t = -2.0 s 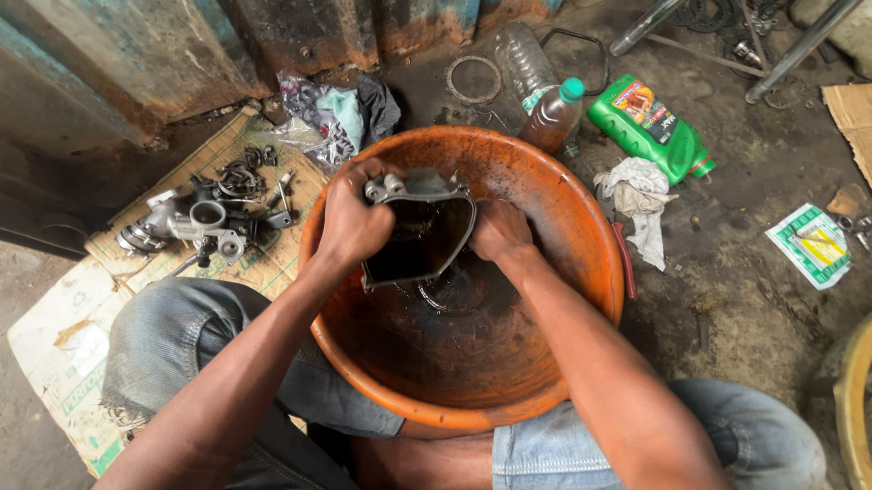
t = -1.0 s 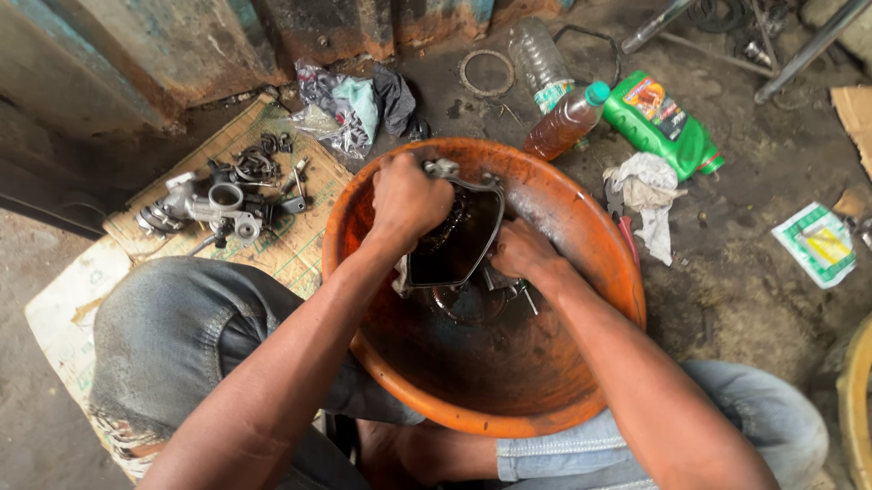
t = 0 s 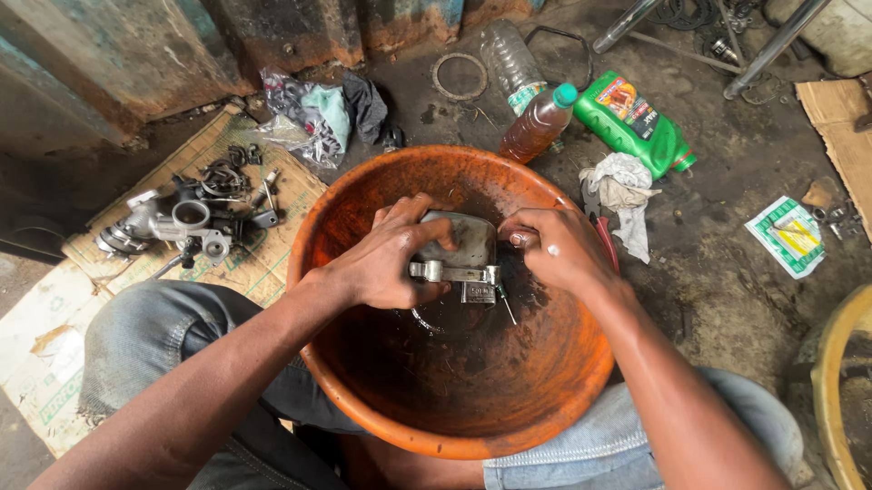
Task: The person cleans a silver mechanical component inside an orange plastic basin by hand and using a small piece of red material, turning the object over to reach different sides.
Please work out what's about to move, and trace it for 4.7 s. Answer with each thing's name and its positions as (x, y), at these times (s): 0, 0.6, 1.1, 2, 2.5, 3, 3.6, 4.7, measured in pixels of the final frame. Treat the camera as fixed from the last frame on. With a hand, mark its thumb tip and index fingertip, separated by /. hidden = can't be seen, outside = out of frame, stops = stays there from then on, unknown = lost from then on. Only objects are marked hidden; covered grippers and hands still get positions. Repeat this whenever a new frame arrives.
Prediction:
silver metal engine cover: (454, 250) (441, 236) (445, 236) (454, 249) (435, 286) (436, 292) (431, 287) (428, 289)
small red abrasive piece: (520, 237) (498, 228) (480, 221) (488, 228) (493, 232) (498, 241) (494, 244) (483, 242)
left hand: (436, 294)/(447, 252) (436, 274)/(438, 203) (437, 277)/(440, 204) (447, 290)/(432, 213) (483, 284)/(442, 185) (470, 282)/(460, 222) (462, 285)/(461, 223) (451, 285)/(470, 225)
right hand: (538, 246)/(509, 231) (463, 253)/(451, 237) (507, 241)/(475, 237) (495, 238)/(482, 233) (488, 233)/(477, 225) (496, 240)/(481, 237) (510, 236)/(481, 241) (498, 247)/(473, 249)

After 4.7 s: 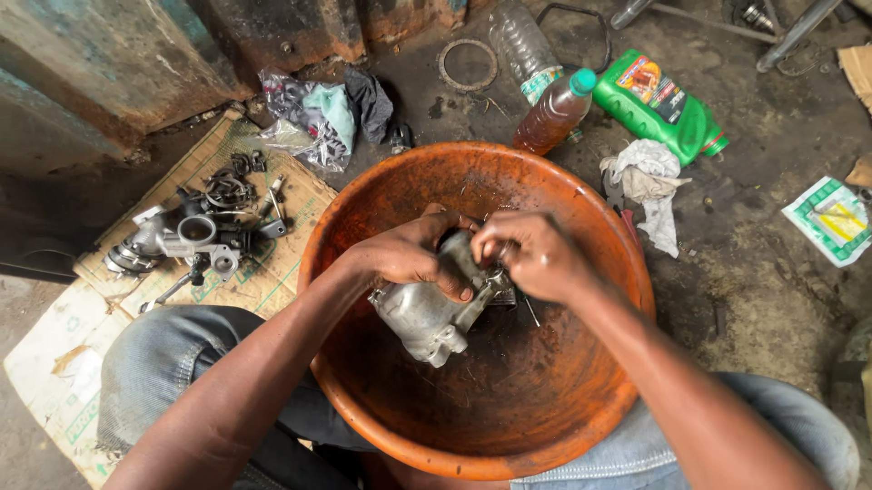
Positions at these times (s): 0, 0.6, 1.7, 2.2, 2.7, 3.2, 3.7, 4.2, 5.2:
silver metal engine cover: (436, 302) (429, 301) (430, 298) (429, 298) (433, 294) (421, 294) (423, 291) (414, 256) (437, 267)
small red abrasive piece: (493, 250) (474, 256) (480, 239) (480, 235) (480, 240) (493, 236) (505, 232) hidden hidden
small metal wire brush: (503, 293) (503, 293) (503, 293) (503, 293) (503, 293) (503, 293) (503, 293) (503, 293) (493, 254)
left hand: (460, 299)/(479, 232) (455, 297)/(469, 229) (456, 294)/(462, 247) (457, 293)/(465, 241) (453, 294)/(464, 233) (427, 312)/(477, 250) (441, 321)/(469, 230) (410, 246)/(420, 164) (436, 320)/(444, 192)
right hand: (509, 255)/(483, 258) (490, 255)/(464, 257) (494, 231)/(465, 229) (487, 224)/(468, 218) (484, 232)/(469, 233) (479, 235)/(472, 243) (502, 241)/(498, 234) (521, 253)/(495, 218) (512, 274)/(498, 245)

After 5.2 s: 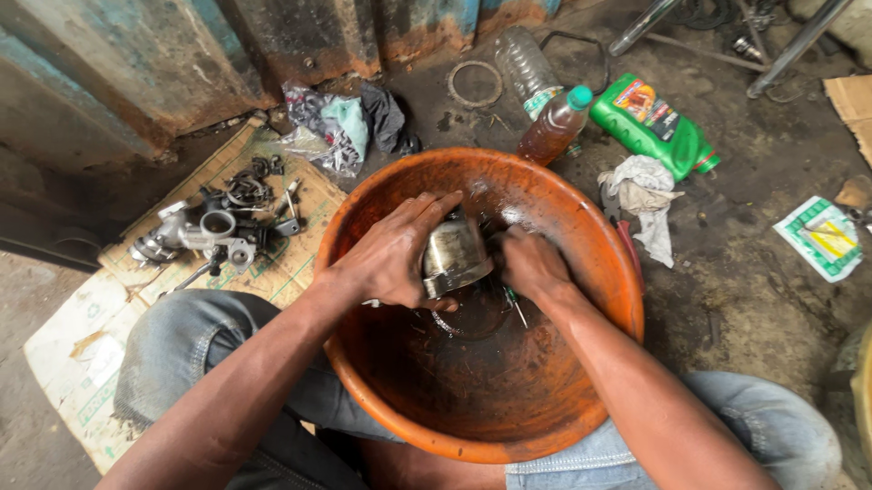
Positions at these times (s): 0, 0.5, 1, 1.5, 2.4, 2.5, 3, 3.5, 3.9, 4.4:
silver metal engine cover: (447, 259) (460, 248) (463, 248) (460, 245) (457, 240) stops
small metal wire brush: (497, 253) (494, 228) (497, 217) (490, 221) (489, 239) (502, 231) (490, 233) (512, 229) (526, 227) (490, 232)
left hand: (446, 309)/(453, 189) (485, 281)/(454, 175) (463, 286)/(459, 190) (465, 280)/(465, 181) (469, 284)/(459, 196) (471, 284)/(465, 195) (466, 282)/(466, 197) (454, 292)/(452, 190) (462, 279)/(447, 186) (467, 281)/(456, 188)
right hand: (518, 275)/(504, 248) (484, 242)/(499, 223) (499, 222)/(486, 209) (494, 246)/(463, 235) (509, 242)/(486, 233) (511, 232)/(491, 220) (512, 231)/(484, 221) (506, 261)/(493, 237) (538, 246)/(530, 222) (490, 235)/(505, 227)

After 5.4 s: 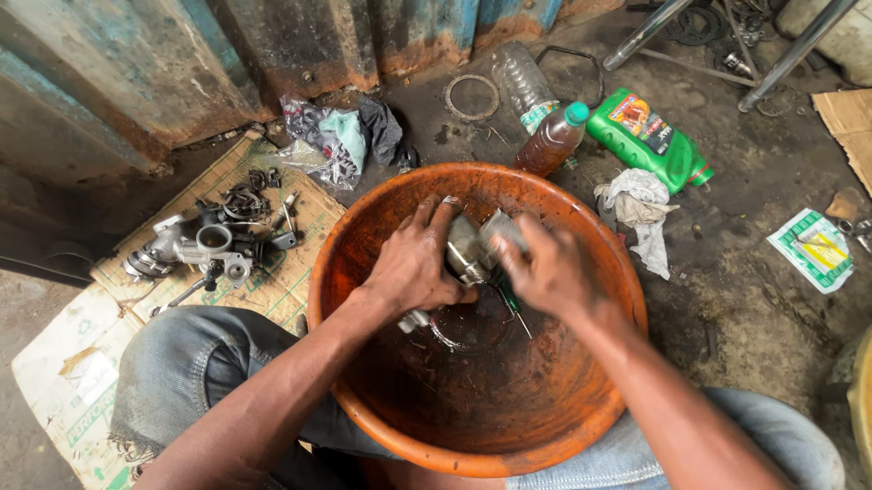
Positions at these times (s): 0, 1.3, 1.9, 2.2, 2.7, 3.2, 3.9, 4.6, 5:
silver metal engine cover: (459, 255) (458, 253) (454, 250) (439, 268) (442, 303) (431, 306) (447, 308) stops
small metal wire brush: (501, 234) (496, 240) (501, 237) (499, 243) (509, 238) (515, 253) (511, 264) stops
left hand: (466, 295)/(450, 200) (462, 293)/(449, 199) (466, 289)/(437, 194) (458, 288)/(438, 207) (454, 317)/(461, 230) (469, 311)/(459, 272) (476, 311)/(464, 272) stops
right hand: (495, 245)/(509, 243) (525, 235)/(501, 225) (533, 235)/(509, 224) (518, 256)/(508, 231) (520, 279)/(511, 262) (513, 267)/(513, 252) (539, 264)/(513, 244) (536, 280)/(503, 266) (539, 273)/(505, 257)

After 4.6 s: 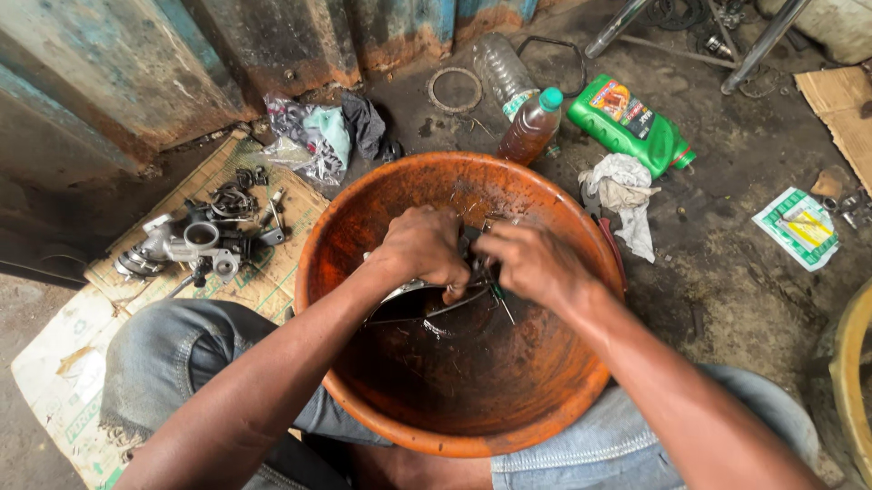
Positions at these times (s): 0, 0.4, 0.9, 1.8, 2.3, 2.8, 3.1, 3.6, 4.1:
silver metal engine cover: (425, 291) (423, 290) (417, 289) (406, 278) (428, 259) (429, 262) (418, 265) (423, 250) (426, 251)
small metal wire brush: (484, 245) (484, 252) (485, 248) (475, 291) stops
left hand: (450, 298)/(442, 252) (449, 298)/(440, 250) (429, 299)/(432, 250) (430, 271)/(430, 238) (411, 282)/(429, 202) (433, 295)/(441, 216) (436, 282)/(432, 212) (440, 272)/(418, 201) (441, 275)/(420, 200)
right hand: (512, 263)/(479, 250) (515, 256)/(482, 242) (521, 249)/(491, 236) (509, 258)/(493, 211) (511, 271)/(493, 263) (486, 226)/(473, 219) (455, 256)/(435, 253) (487, 233)/(454, 234) (488, 227)/(461, 234)

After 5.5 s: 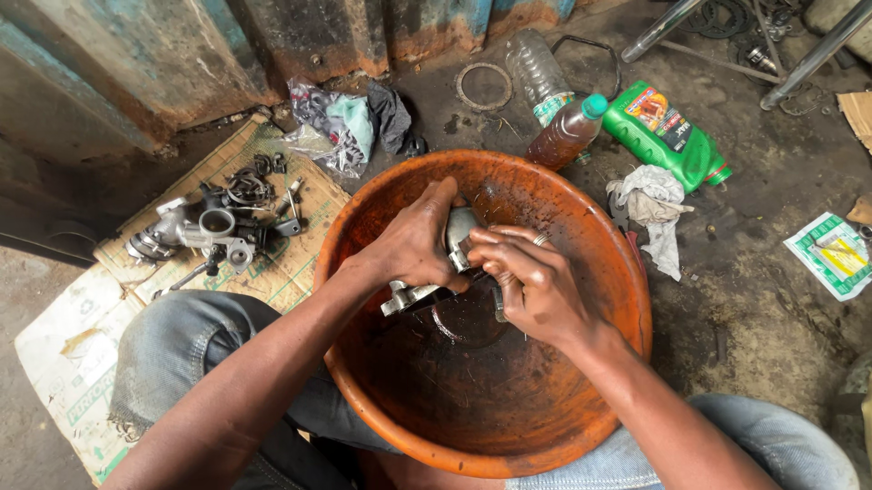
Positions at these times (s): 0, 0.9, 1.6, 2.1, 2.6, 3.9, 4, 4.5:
silver metal engine cover: (450, 256) (464, 274) (461, 264) (461, 261) (460, 255) (471, 257) (469, 252) (471, 248)
left hand: (461, 286)/(457, 207) (500, 278)/(469, 211) (494, 273)/(470, 202) (491, 274)/(463, 189) (486, 283)/(472, 205) (495, 275)/(503, 203) (494, 263)/(491, 211) (493, 263)/(488, 195)
right hand: (492, 266)/(469, 250) (502, 249)/(496, 238) (506, 266)/(486, 242) (512, 269)/(488, 243) (524, 256)/(493, 237) (512, 261)/(491, 240) (516, 264)/(493, 241) (539, 256)/(503, 231)

